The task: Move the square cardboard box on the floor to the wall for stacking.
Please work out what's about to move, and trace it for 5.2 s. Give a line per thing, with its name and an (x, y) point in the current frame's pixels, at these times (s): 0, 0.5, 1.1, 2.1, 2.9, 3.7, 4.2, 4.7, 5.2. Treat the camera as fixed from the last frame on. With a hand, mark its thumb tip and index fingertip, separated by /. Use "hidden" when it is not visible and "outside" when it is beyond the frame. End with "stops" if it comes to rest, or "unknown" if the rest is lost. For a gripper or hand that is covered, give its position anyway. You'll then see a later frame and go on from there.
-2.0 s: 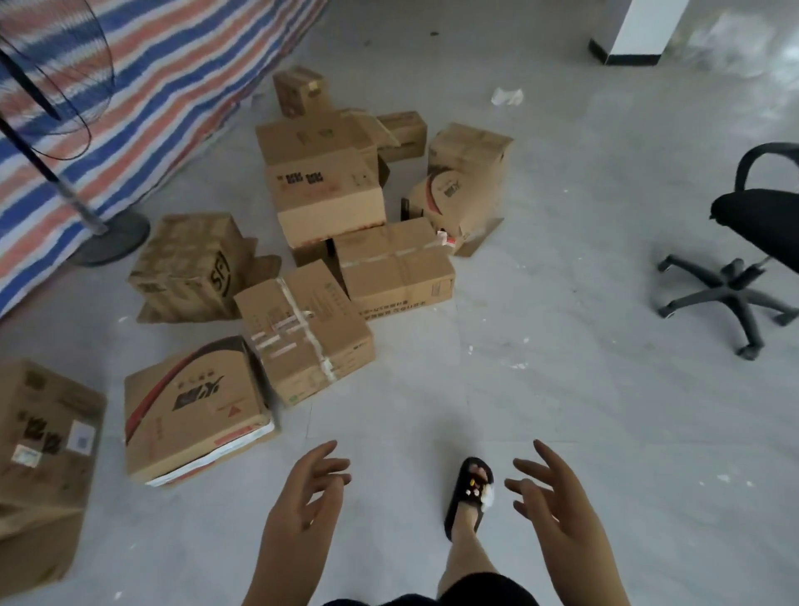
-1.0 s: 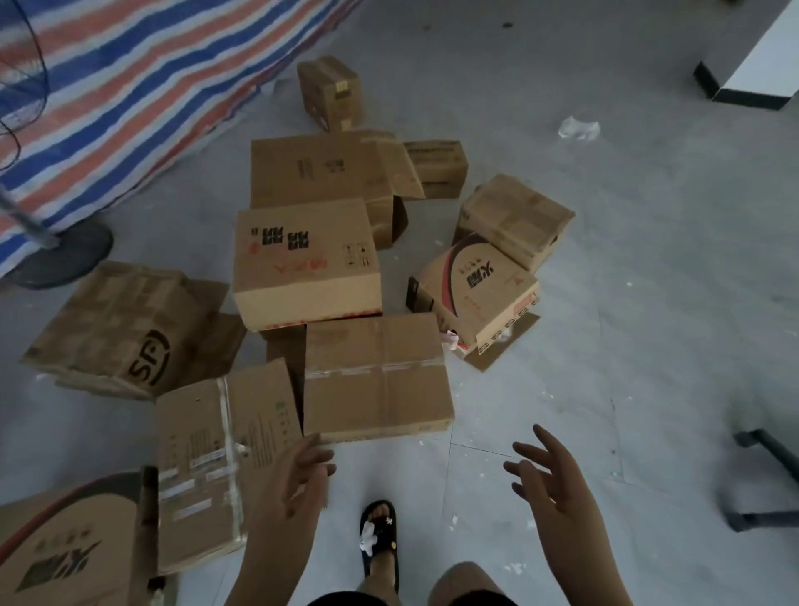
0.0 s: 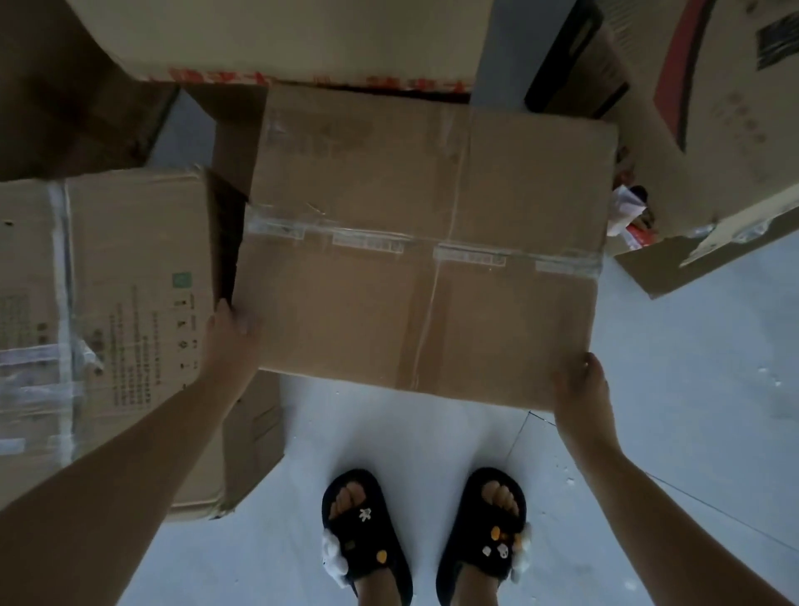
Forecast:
plain brown box with clear tape cross: (422, 250) (437, 244) (377, 390) hidden hidden hidden hidden hidden hidden
left hand: (253, 315)/(234, 302) (228, 325)/(226, 314) unknown
right hand: (556, 364)/(578, 349) (650, 362)/(644, 342) unknown

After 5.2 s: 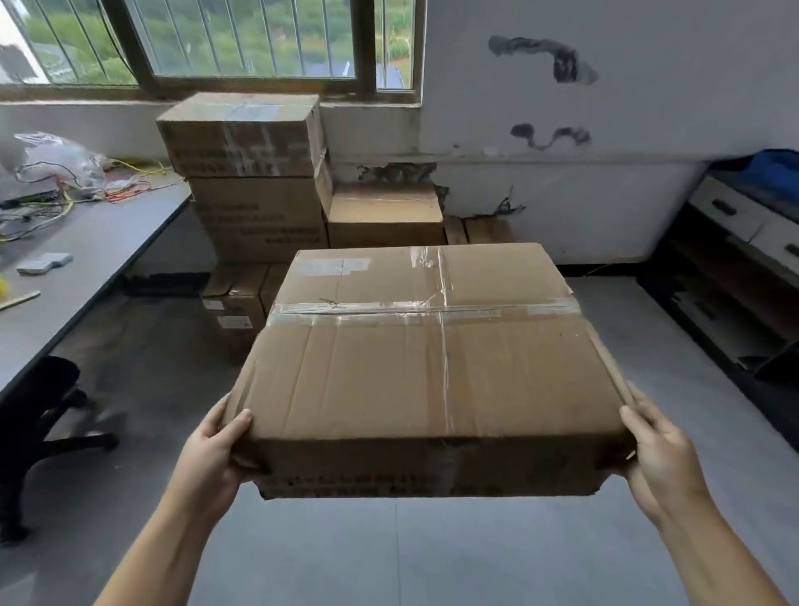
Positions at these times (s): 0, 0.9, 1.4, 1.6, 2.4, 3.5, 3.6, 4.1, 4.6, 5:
plain brown box with clear tape cross: (431, 365) (402, 149) (392, 146) (388, 154) (383, 146) (374, 130) (374, 130) hidden hidden hidden
left hand: (248, 411)/(244, 387) (324, 178)/(324, 170) (328, 170)/(325, 167) (327, 184)/(313, 192) (329, 174)/(324, 184) (373, 185)/(386, 170) (378, 193)/(392, 176) (393, 287)/(409, 274) (437, 402)/(455, 407) (715, 555)/(788, 581)
right hand: (625, 409)/(616, 383) (492, 180)/(486, 166) (457, 168)/(457, 165) (449, 183)/(450, 180) (442, 171)/(450, 170) (400, 202)/(420, 189) (404, 203)/(427, 203) (360, 329)/(374, 328) (353, 511)/(370, 505) outside

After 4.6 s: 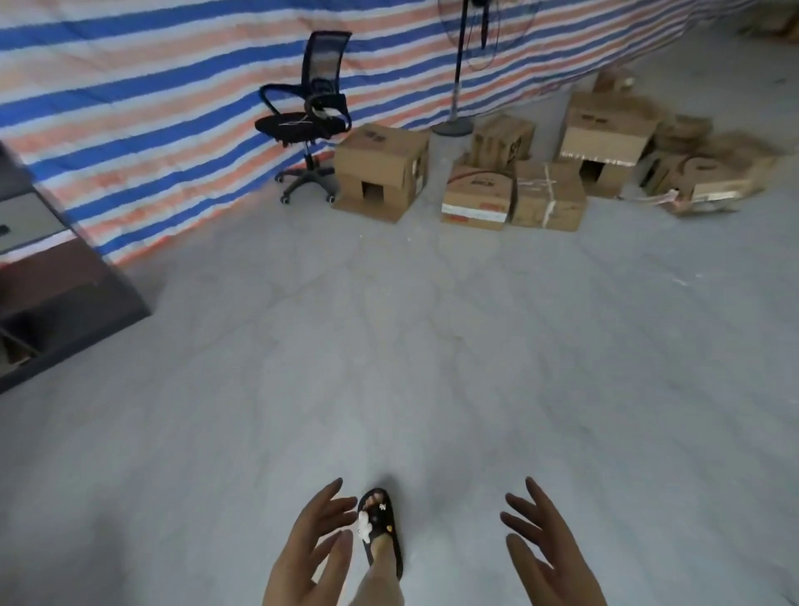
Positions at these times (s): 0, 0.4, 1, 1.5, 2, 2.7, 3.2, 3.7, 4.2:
left hand: (346, 540)/(360, 490) (335, 294)/(347, 255) (383, 177)/(391, 151) (402, 126)/(405, 102) (391, 77)/(393, 66) (402, 89)/(399, 87) (399, 156)/(394, 164) (383, 144)/(380, 157) (372, 124)/(376, 132)
right hand: (504, 542)/(515, 492) (444, 297)/(449, 251) (452, 177)/(457, 153) (451, 125)/(454, 109) (432, 77)/(435, 66) (430, 77)/(430, 77) (422, 132)/(426, 132) (420, 127)/(422, 132) (400, 107)/(399, 112)

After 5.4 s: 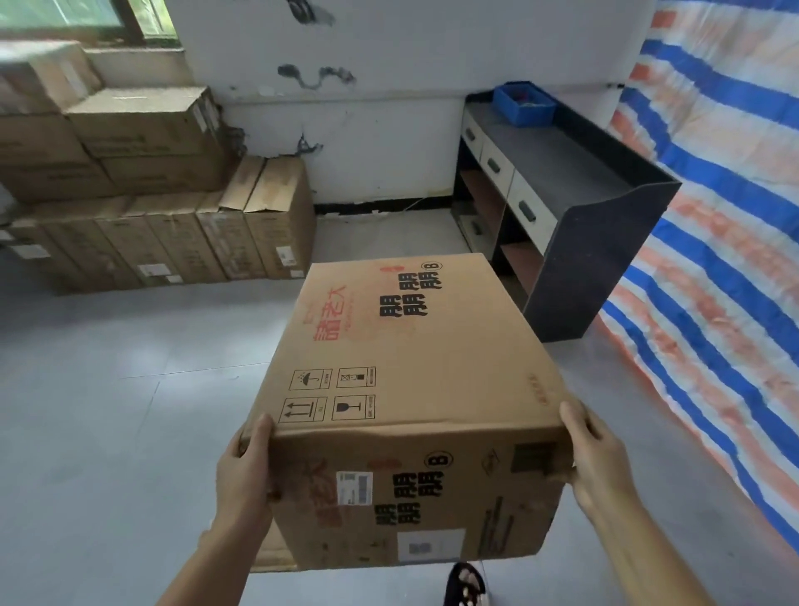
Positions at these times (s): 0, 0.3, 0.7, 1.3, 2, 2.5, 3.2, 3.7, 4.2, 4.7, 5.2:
square box with black and red Chinese characters: (409, 400) (411, 324) (402, 239) (374, 149) (362, 116) (354, 147) (339, 193) stops
left hand: (265, 413)/(271, 418) (307, 316)/(306, 326) (320, 213)/(325, 219) (304, 115)/(306, 120) (310, 92)/(311, 96) (310, 140)/(310, 143) (303, 205)/(298, 215) (308, 197)/(298, 205) (311, 119)/(306, 111) (309, 97)/(304, 95) (300, 96)/(305, 91)
right hand: (563, 399)/(557, 393) (526, 291)/(521, 294) (491, 198)/(488, 204) (435, 117)/(438, 121) (408, 92)/(411, 98) (389, 132)/(394, 140) (364, 189)/(372, 200) (368, 201)/(376, 199) (342, 110)/(346, 102) (349, 99)/(355, 96) (322, 104)/(336, 97)

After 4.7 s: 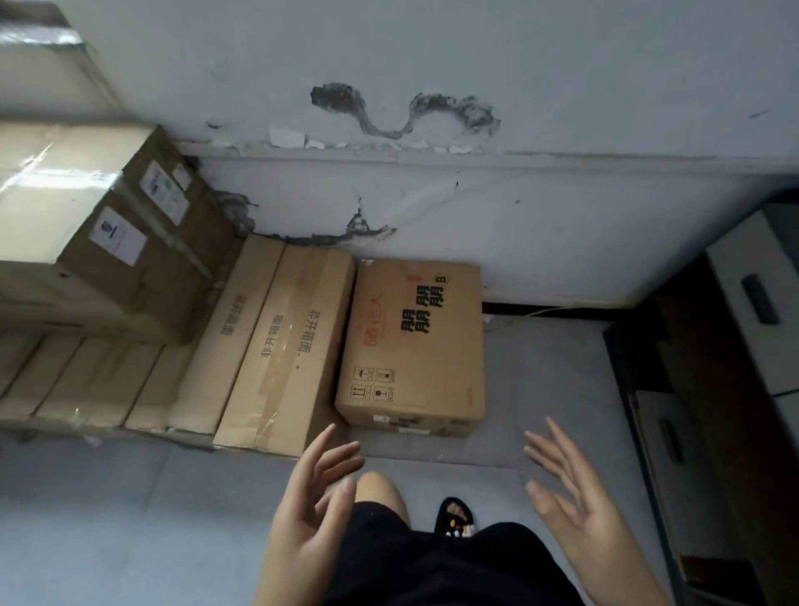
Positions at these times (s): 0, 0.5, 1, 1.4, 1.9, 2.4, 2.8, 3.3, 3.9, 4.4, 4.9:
left hand: (356, 487)/(340, 429) (320, 460)/(344, 413) outside unknown
right hand: (524, 488)/(542, 419) (407, 594)/(479, 576) outside unknown

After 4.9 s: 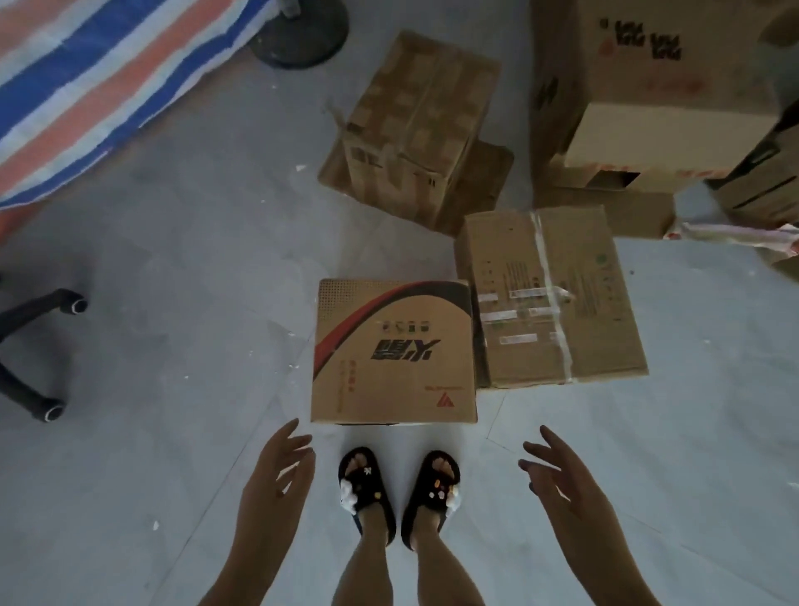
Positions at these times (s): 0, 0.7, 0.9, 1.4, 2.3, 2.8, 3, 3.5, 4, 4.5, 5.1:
Micro-ATX box with red and black arc: (395, 351) (390, 338) (380, 344) (221, 306) hidden hidden hidden hidden hidden hidden hidden
left hand: (312, 450)/(308, 416) (312, 385)/(307, 386) (284, 373)/(288, 374) outside unknown
right hand: (530, 467)/(535, 428) (464, 380)/(463, 374) (469, 343)/(463, 339) (451, 298)/(449, 272) unknown

